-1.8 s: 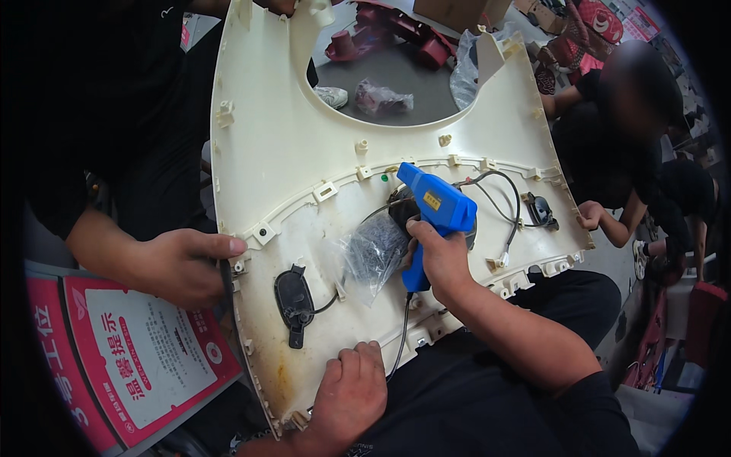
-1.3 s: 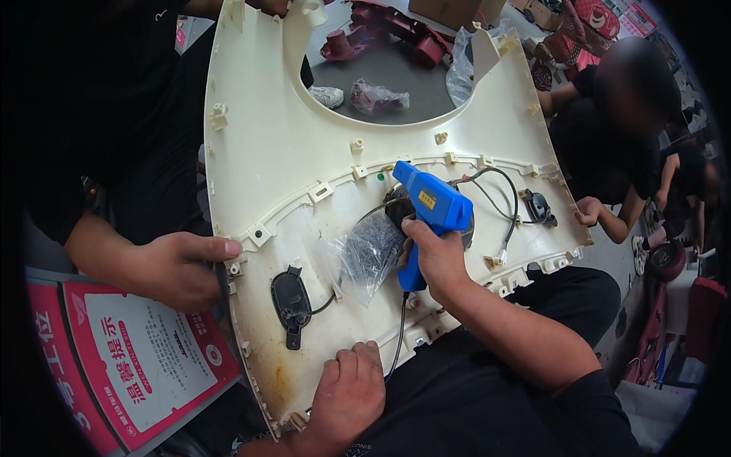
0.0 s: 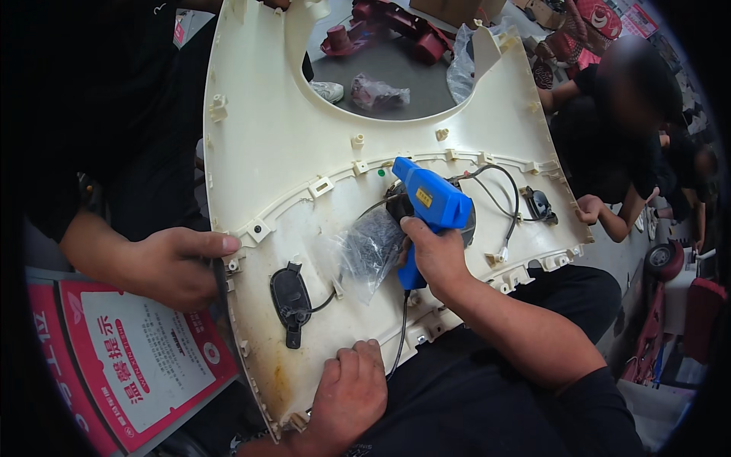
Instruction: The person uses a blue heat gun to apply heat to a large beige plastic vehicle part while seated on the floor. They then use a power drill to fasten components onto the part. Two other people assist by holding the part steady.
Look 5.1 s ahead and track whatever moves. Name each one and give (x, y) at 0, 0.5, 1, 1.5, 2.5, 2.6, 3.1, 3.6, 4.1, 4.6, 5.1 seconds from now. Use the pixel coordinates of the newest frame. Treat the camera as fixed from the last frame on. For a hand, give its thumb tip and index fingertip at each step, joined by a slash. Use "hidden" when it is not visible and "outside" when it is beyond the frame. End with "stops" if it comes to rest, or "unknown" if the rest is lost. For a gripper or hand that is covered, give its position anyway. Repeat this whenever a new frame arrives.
blue plastic welding gun: (432, 206) (430, 206) (430, 205) (430, 204) (432, 205) (431, 205) (433, 207) (432, 208) (432, 208) (435, 209) (514, 232)
right hand: (404, 219)/(407, 222) (403, 219)/(407, 224) (403, 218)/(406, 227) (402, 219)/(406, 226) (403, 220)/(405, 219) (403, 220)/(404, 218) (404, 221)/(406, 220) (402, 221)/(405, 219) (401, 222)/(407, 217) (405, 220)/(408, 218) (491, 252)/(484, 239)

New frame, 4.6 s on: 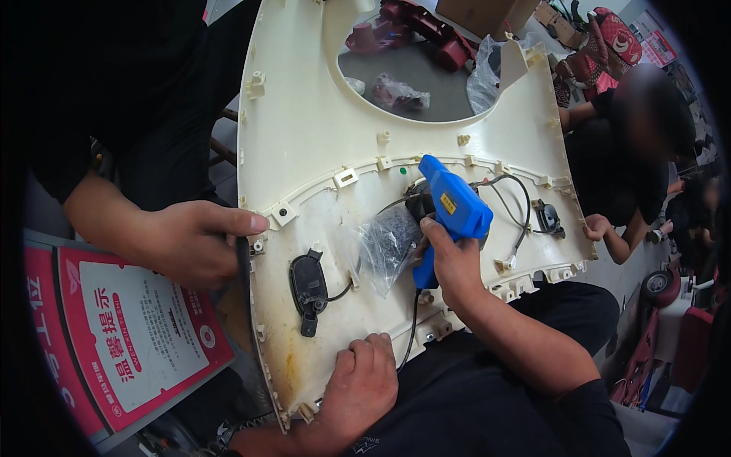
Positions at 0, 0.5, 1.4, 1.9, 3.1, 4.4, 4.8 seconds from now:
blue plastic welding gun: (455, 211) (528, 239) (562, 262) (562, 265) (557, 266) (570, 265) (553, 252)
left hand: (376, 367)/(379, 337) (383, 371)/(384, 341) (381, 169)/(389, 163) (372, 178)/(377, 152) (369, 184)/(361, 162) (179, 409)/(175, 400) (306, 358)/(310, 350)
right hand: (425, 219)/(428, 217) (506, 256)/(499, 244) (553, 273)/(533, 259) (552, 274)/(533, 262) (547, 278)/(530, 264) (550, 285)/(531, 260) (553, 262)/(527, 253)

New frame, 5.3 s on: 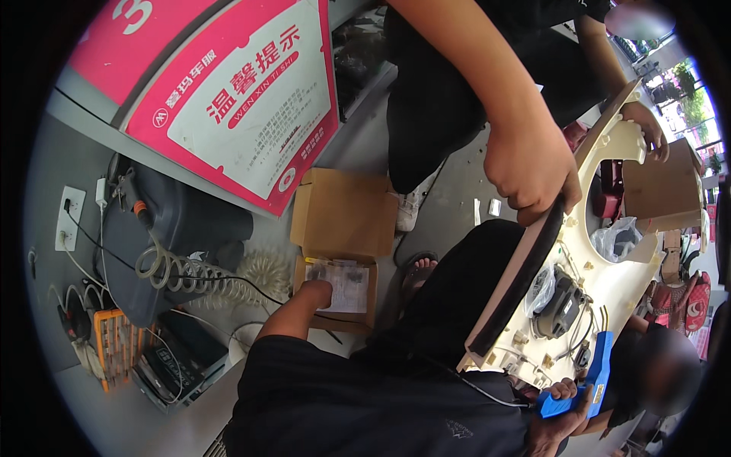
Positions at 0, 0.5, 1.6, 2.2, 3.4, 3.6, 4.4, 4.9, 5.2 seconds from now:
small clear bag of metal staples: (346, 275) hidden (338, 275) (339, 269) (396, 226) (402, 225) stops
left hand: (325, 300)/(326, 297) (352, 272)/(335, 267) (334, 272)/(335, 265) (332, 269)/(331, 260) (389, 234)/(390, 201) (384, 233)/(390, 197) (381, 229)/(378, 199) stops
right hand: (592, 385)/(580, 381) (583, 392)/(578, 380) (590, 385)/(584, 368) (585, 385)/(579, 368) (583, 381)/(576, 365) stops

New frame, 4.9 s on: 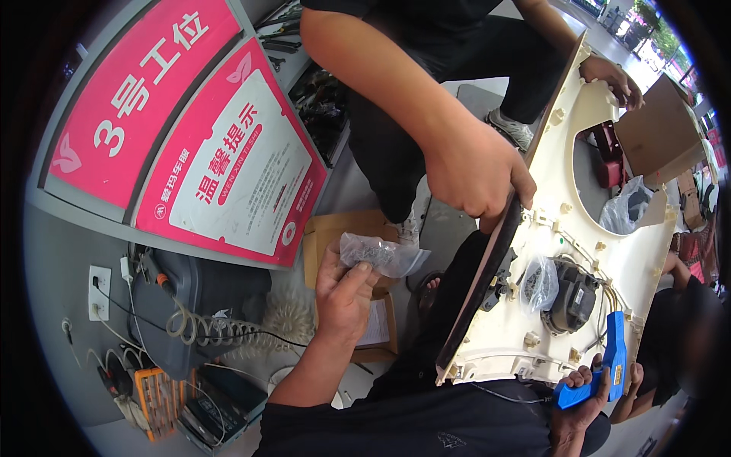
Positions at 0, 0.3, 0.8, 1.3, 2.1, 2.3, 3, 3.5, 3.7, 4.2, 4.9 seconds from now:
blue plastic welding gun: (610, 366) (608, 367) (606, 367) (628, 380) (648, 359) (643, 357) (641, 359) (645, 364) (646, 364) (644, 360) (621, 354)
small clear bag of metal staples: (382, 255) (378, 257) (377, 260) (539, 309) (619, 364) (608, 368) (608, 365) (614, 365) (613, 364) (614, 356) (604, 351)
left hand: (366, 265)/(357, 238) (364, 266)/(353, 237) (366, 266)/(355, 240) (530, 330)/(513, 277) (612, 373)/(610, 358) (607, 370)/(603, 354) (602, 371)/(598, 359) (604, 379)/(601, 364) (602, 375)/(601, 362) (603, 346)/(603, 333) (607, 355)/(593, 353)
right hand: (608, 369)/(599, 352) (606, 370)/(597, 354) (604, 369)/(595, 355) (601, 387)/(605, 365) (636, 365)/(635, 352) (631, 363)/(631, 348) (628, 361)/(627, 352) (632, 363)/(633, 354) (633, 362)/(633, 354) (629, 368)/(630, 355) (603, 363)/(608, 352)

